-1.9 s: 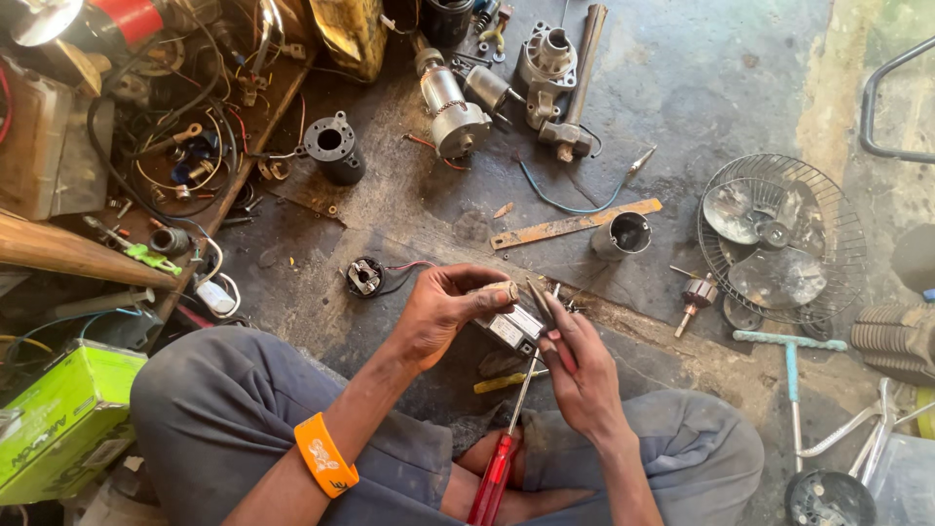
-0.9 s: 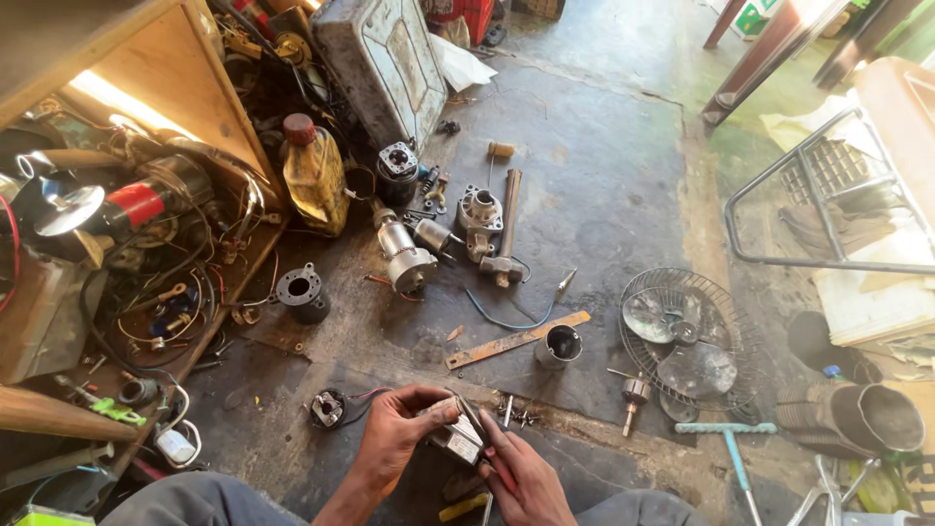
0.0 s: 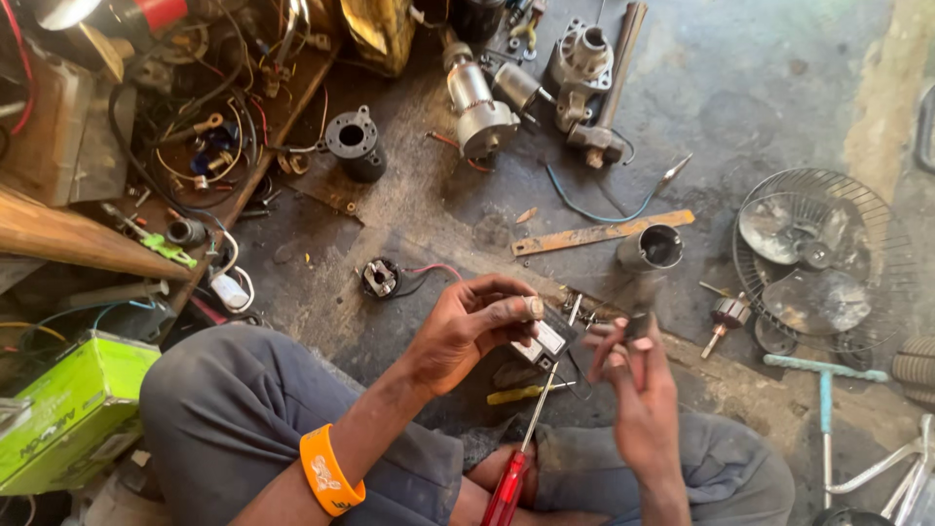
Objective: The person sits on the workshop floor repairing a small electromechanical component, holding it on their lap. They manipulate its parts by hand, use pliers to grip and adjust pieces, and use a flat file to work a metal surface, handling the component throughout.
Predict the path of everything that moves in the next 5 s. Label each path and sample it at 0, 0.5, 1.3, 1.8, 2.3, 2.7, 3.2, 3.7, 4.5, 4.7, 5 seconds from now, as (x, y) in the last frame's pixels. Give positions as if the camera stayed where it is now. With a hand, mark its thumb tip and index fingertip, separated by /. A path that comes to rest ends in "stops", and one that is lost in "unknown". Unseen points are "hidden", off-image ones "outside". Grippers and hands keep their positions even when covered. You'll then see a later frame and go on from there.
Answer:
red-handled needle-nose pliers: (636, 330) (582, 345) (576, 345) (566, 354) (575, 346) (561, 357) (584, 343) (571, 345) (558, 356) stops
small cylindrical metal component: (526, 308) (522, 319) (524, 322) (520, 315) (529, 320) (514, 311) (508, 318) (510, 308) (512, 314) stops
left hand: (514, 305)/(528, 299) (527, 337)/(531, 309) (528, 336)/(533, 313) (527, 330)/(531, 304) (526, 315)/(537, 310) (515, 302)/(526, 312) (508, 292)/(521, 313) (517, 315)/(522, 294) stops
right hand: (613, 354)/(631, 311) (582, 367)/(581, 317) (579, 358)/(580, 313) (561, 364)/(567, 316) (572, 363)/(575, 313) (558, 368)/(561, 319) (570, 363)/(582, 314) (568, 361)/(570, 314) (550, 374)/(553, 317) stops

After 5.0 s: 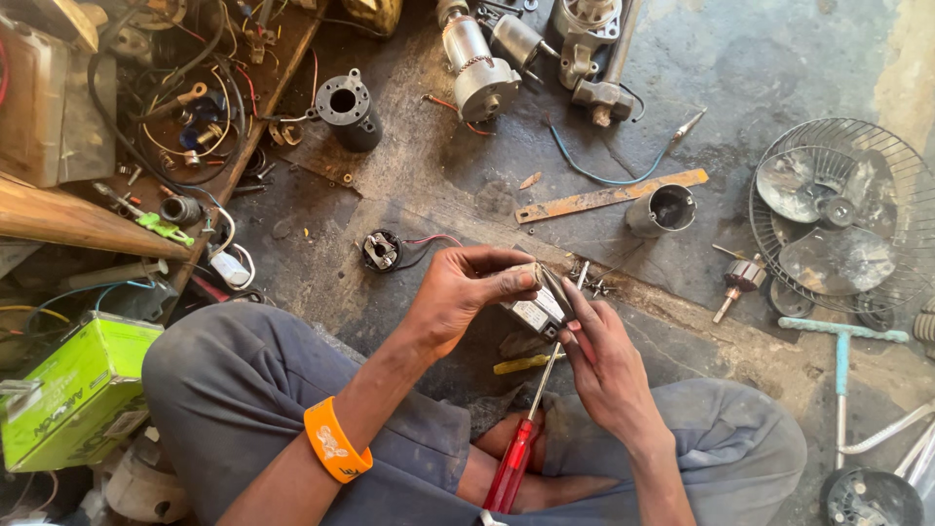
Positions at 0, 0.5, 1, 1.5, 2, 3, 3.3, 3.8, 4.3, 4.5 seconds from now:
red-handled needle-nose pliers: (571, 317) (570, 322) (571, 322) (573, 318) (554, 304) (605, 291) (564, 331) (558, 342) (556, 343) (547, 341)
small cylindrical metal component: (526, 276) (522, 280) (522, 282) (522, 276) (511, 264) (500, 249) (521, 256) (519, 271) stops
left hand: (522, 277)/(531, 263) (523, 281)/(530, 267) (518, 283)/(529, 271) (519, 276)/(529, 265) (513, 262)/(521, 258) (504, 251)/(511, 234) (504, 254)/(520, 244) (517, 269)/(532, 260) (512, 277)/(528, 262) (508, 271)/(520, 257)
right hand: (562, 335)/(569, 277) (564, 337)/(565, 282) (568, 332)/(567, 287) (567, 331)/(568, 282) (558, 317)/(557, 271) (618, 314)/(584, 321) (590, 349)/(568, 380) (588, 363)/(578, 396) (583, 358)/(556, 386) (576, 361)/(546, 377)

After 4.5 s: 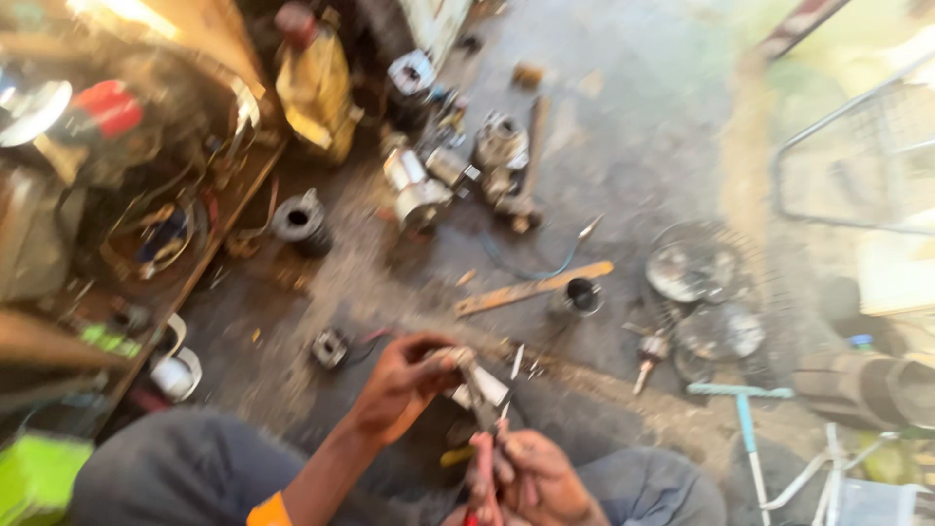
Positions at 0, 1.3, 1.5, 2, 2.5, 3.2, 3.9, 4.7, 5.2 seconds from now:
red-handled needle-nose pliers: (486, 424) (487, 387) (488, 390) (528, 367) (520, 379) (509, 389) (506, 388) (499, 379) (496, 379)
small cylindrical metal component: (453, 358) (456, 333) (456, 334) (455, 334) (464, 345) (462, 352) (461, 353) (454, 344) (454, 339)
left hand: (445, 359)/(456, 346) (462, 331)/(467, 322) (460, 332)/(465, 324) (455, 331)/(462, 322) (453, 334)/(468, 344) (457, 343)/(468, 349) (455, 346)/(462, 346) (447, 334)/(455, 339) (446, 330)/(453, 335)
right hand: (514, 441)/(488, 461) (460, 377)/(452, 395) (462, 372)/(457, 395) (524, 381)/(524, 377) (515, 395)/(519, 371) (502, 408)/(504, 390) (505, 406)/(505, 385) (488, 388)/(489, 369) (480, 369)/(478, 363)

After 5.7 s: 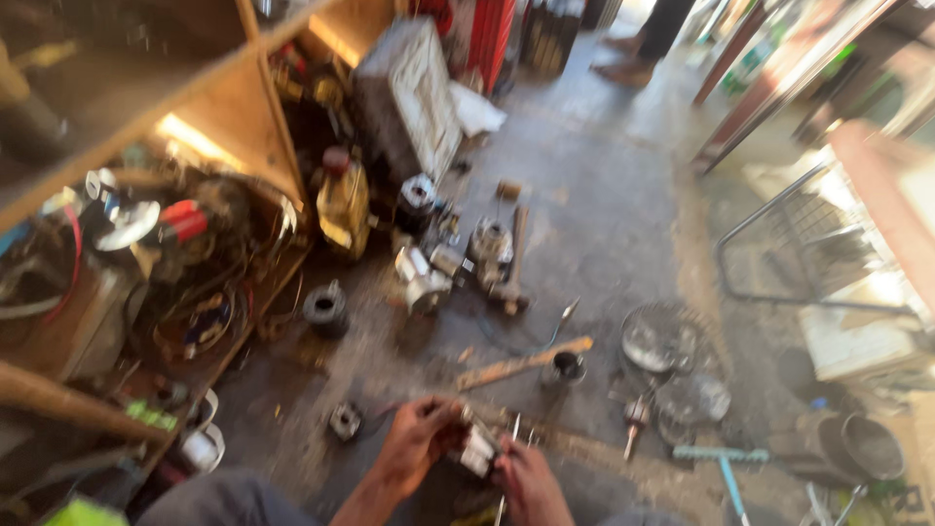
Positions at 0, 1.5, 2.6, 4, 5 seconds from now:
red-handled needle-nose pliers: (498, 450) (503, 461) (500, 466) (506, 467) (503, 474)
small cylindrical metal component: (460, 416) (460, 417) (459, 422) (452, 430) (448, 431)
left hand: (451, 405)/(460, 410) (467, 428)/(466, 407) (466, 437)/(467, 413) (464, 435)/(463, 411) (457, 437)/(459, 408)
right hand: (495, 462)/(494, 444) (499, 489)/(499, 467) (512, 515)/(493, 477) (524, 524)/(505, 476) outside/(495, 491)

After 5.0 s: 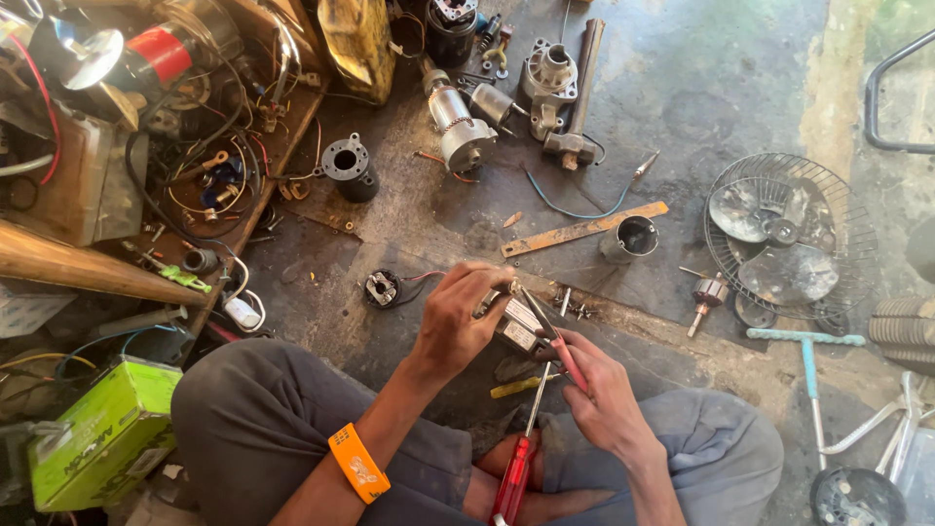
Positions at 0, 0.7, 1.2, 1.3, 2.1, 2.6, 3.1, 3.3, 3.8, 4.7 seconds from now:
red-handled needle-nose pliers: (555, 338) (548, 344) (544, 348) (543, 347) (553, 336) (555, 334) (559, 335) (559, 334) (556, 331) (572, 321)
left hand: (507, 301)/(510, 271) (508, 298)/(513, 280) (507, 300)/(512, 281) (507, 303)/(512, 283) (509, 302)/(507, 275) (509, 303)/(507, 275) (507, 304)/(506, 279) (509, 302)/(507, 276) (506, 301)/(504, 274) (507, 295)/(522, 287)
right hand: (572, 391)/(546, 353) (567, 401)/(542, 356) (565, 410)/(524, 363) (563, 408)/(527, 366) (566, 390)/(552, 341) (570, 371)/(554, 339) (574, 363)/(557, 341) (572, 365)/(558, 339) (570, 358)/(555, 339) (596, 360)/(575, 333)

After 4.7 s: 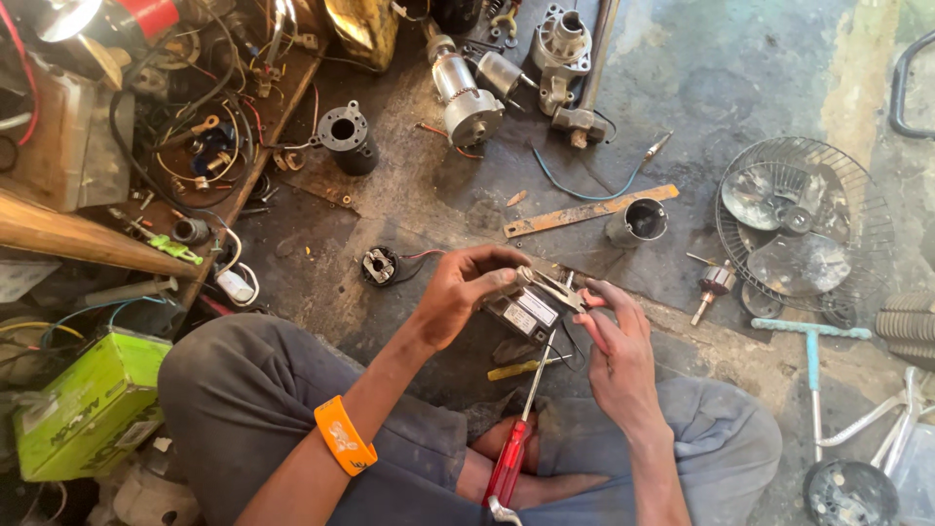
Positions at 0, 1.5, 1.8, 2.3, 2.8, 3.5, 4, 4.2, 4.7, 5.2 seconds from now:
red-handled needle-nose pliers: (576, 302) (571, 303) (570, 305) (581, 303) (563, 315) (556, 325) (553, 325) (555, 326) (550, 328) (545, 327)
small cylindrical metal component: (519, 276) (515, 277) (514, 278) (509, 271) (508, 273) (501, 279) stops
right hand: (599, 343)/(578, 315) (590, 334)/(573, 316) (593, 335)/(573, 315) (596, 335)/(579, 308) (582, 359)/(558, 324) (577, 389)/(542, 341) (577, 394)/(530, 353) (579, 398)/(530, 353) (578, 397)/(532, 351) (566, 393)/(530, 362)

